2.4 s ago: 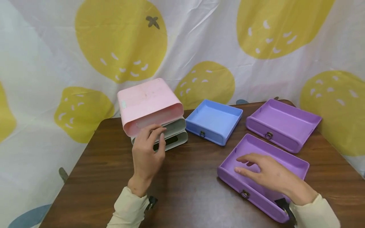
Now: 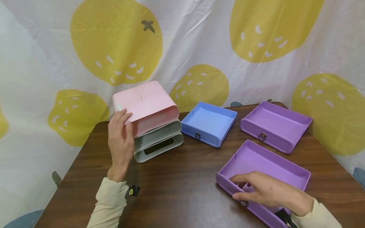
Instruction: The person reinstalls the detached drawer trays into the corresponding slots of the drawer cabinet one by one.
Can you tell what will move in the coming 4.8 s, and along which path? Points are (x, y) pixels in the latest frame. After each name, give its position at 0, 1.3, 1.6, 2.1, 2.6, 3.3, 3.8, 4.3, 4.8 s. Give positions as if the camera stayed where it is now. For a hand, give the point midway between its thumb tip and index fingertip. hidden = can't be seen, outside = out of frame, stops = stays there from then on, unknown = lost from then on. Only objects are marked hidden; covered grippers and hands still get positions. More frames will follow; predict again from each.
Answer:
purple drawer tray: (263, 181) (255, 177) (255, 177) (250, 172) (249, 170) (248, 168) (252, 167) stops
right hand: (230, 189) (224, 180) (228, 183) (228, 180) (227, 179) (232, 180) (239, 181) (242, 179) (252, 180)

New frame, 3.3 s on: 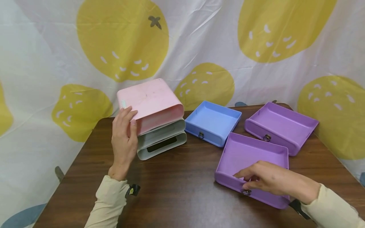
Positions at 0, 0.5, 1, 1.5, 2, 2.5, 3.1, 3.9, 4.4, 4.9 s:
purple drawer tray: (253, 170) (257, 168) (257, 167) (257, 167) (257, 167) (259, 167) (260, 164) (252, 156) (242, 154) (231, 155)
right hand: (236, 181) (243, 182) (246, 180) (256, 181) (257, 184) (260, 187) (263, 186) (256, 180) (247, 179) (237, 181)

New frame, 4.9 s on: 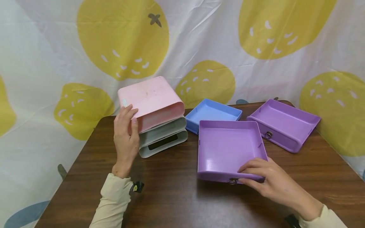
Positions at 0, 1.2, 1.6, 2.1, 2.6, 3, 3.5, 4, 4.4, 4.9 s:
purple drawer tray: (232, 152) (207, 160) (203, 159) (195, 164) (191, 164) (188, 164) (183, 165) (180, 165) stops
right hand: (238, 178) (219, 186) (215, 185) (208, 186) (203, 184) (200, 183) (197, 183) (194, 183) stops

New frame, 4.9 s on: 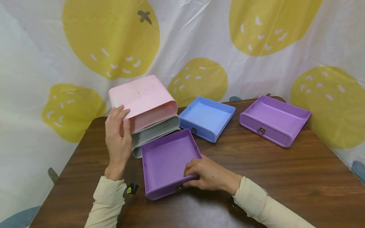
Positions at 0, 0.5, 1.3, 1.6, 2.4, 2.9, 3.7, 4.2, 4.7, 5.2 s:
purple drawer tray: (171, 165) (169, 164) (164, 166) (163, 162) (162, 157) (161, 155) (160, 153) (160, 150) stops
right hand: (186, 180) (184, 180) (183, 180) (182, 172) (182, 151) (184, 145) (183, 141) (182, 137) stops

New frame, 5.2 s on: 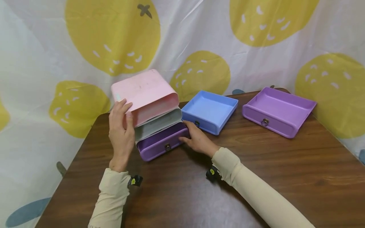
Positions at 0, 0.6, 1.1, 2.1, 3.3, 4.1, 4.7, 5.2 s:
right hand: (184, 128) (182, 127) (183, 127) (183, 124) (184, 123) (190, 124) (201, 120) (219, 119)

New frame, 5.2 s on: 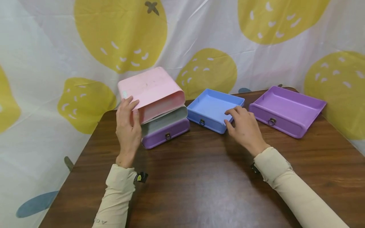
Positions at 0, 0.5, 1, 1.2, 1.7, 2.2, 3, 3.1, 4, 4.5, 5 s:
purple drawer tray: (287, 111) (287, 111) (287, 111) (287, 111) (287, 111) (288, 109) (288, 110) (289, 110) (287, 101) (280, 102) (272, 103)
right hand: (225, 117) (242, 117) (262, 115) (268, 115) (279, 116) (283, 121) (284, 119) (283, 119) (284, 119) (280, 119) (274, 121)

